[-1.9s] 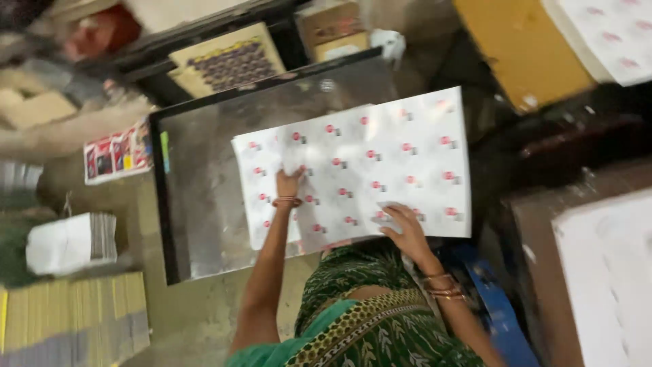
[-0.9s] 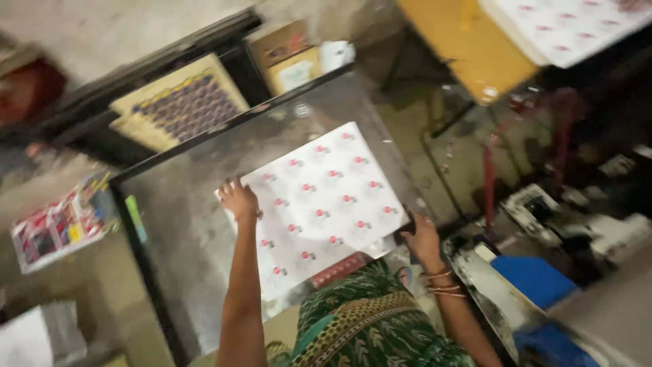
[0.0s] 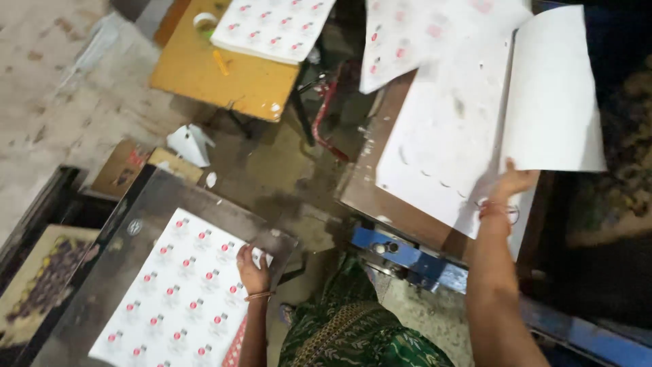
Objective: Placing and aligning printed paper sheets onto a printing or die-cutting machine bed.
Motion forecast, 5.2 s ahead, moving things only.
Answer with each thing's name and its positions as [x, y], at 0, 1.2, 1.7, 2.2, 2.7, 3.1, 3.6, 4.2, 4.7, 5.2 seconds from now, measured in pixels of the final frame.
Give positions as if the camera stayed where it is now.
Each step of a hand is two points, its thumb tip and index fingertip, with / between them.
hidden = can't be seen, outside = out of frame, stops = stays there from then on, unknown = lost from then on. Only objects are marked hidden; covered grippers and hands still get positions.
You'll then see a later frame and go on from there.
white sheet with red logos: [550, 92] [215, 309] [190, 303] [190, 303] [190, 303] [190, 303] hidden hidden hidden hidden
white sheet with red logos: [443, 31] hidden hidden [604, 112] [399, 168] [220, 267] [205, 316] [187, 322] stops
white sheet with red logos: hidden hidden hidden hidden [428, 73] [428, 73] [428, 73] [428, 73] [428, 73] [392, 183]
left hand: [262, 255]/[252, 244] [126, 352]/[123, 341] [188, 301]/[174, 294] [254, 257]/[244, 246] [291, 248]/[278, 236] [175, 325]/[170, 325] [119, 360]/[101, 357] [169, 331]/[154, 324] [232, 284]/[221, 275] [300, 259]/[287, 247]
right hand: [507, 156]/[527, 157] [288, 277]/[284, 255] [304, 268]/[304, 261] [582, 183]/[587, 189] [355, 197]/[355, 199] [261, 295]/[248, 280] [285, 283]/[269, 254] outside [532, 215]/[584, 211] [351, 216]/[353, 217]

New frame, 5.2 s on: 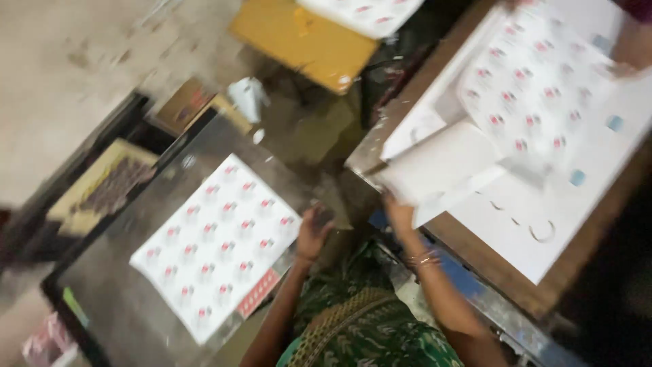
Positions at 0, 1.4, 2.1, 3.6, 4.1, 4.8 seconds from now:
white sheet with red logos: [443, 171] [206, 255] [215, 232] hidden hidden hidden
white sheet with red logos: [530, 87] hidden outside [237, 247] [219, 238] [219, 238]
left hand: [328, 221]/[319, 206] [146, 270]/[130, 273] [259, 210]/[249, 199] [157, 257]/[155, 249] [246, 239]/[237, 228] [308, 214]/[303, 201]
right hand: [389, 194]/[390, 196] [304, 247]/[302, 226] [630, 206]/outside [304, 242]/[307, 219] [387, 221]/[389, 219] [536, 167]/[538, 168]

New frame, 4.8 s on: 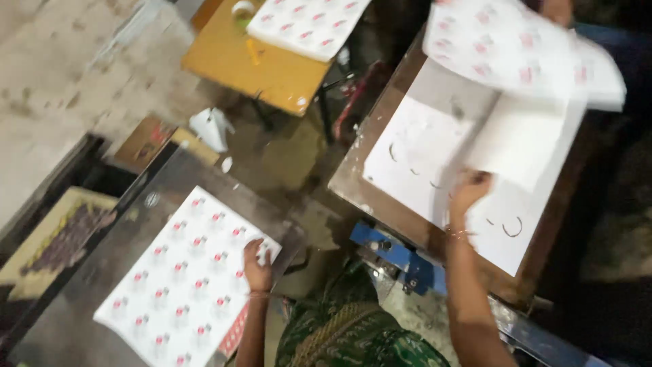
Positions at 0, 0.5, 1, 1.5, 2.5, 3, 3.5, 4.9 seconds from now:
white sheet with red logos: [514, 143] [215, 255] [201, 306] [185, 302] [185, 302] [185, 302] hidden hidden
white sheet with red logos: [514, 51] hidden hidden hidden [479, 168] [202, 294] [202, 315] [186, 302]
white sheet with red logos: hidden hidden hidden hidden [492, 80] hidden hidden [492, 155]
left hand: [271, 250]/[265, 239] [169, 307]/[160, 311] [115, 336]/[106, 337] [128, 321]/[112, 317] [279, 264]/[271, 252] [160, 331]/[153, 332] [130, 337]/[118, 333] [289, 266]/[284, 255]
right hand: [470, 171]/[472, 172] [247, 293]/[236, 277] [274, 284]/[259, 257] [285, 272]/[283, 263] [438, 187]/[437, 186] [258, 313]/[246, 295] [287, 292]/[274, 260] [430, 186]/[456, 175]

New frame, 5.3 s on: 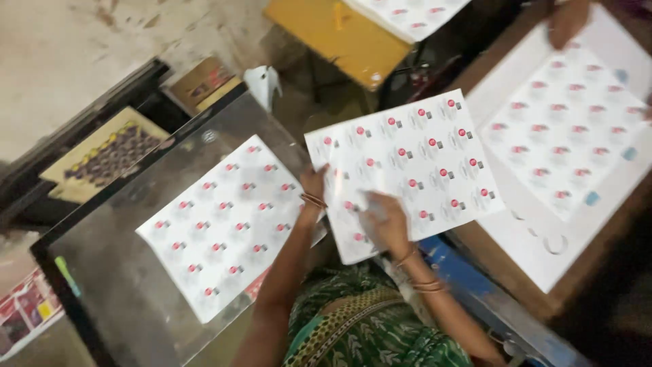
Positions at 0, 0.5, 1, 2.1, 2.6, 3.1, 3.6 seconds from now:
white sheet with red logos: [402, 173] [227, 234] [238, 240] [222, 224] stops
white sheet with red logos: [562, 127] hidden hidden [536, 144] [480, 176] [414, 189] [222, 231]
left hand: [323, 168]/[322, 167] [162, 250]/[156, 250] [156, 239]/[159, 229] [338, 196]/[336, 188] [297, 182]/[298, 176] [318, 236]/[315, 215] [163, 234]/[162, 234]
right hand: [364, 216]/[368, 198] [303, 246]/[295, 230] [326, 233]/[325, 217] [450, 171]/[465, 170] [407, 151]/[430, 147] [306, 202]/[303, 198] outside

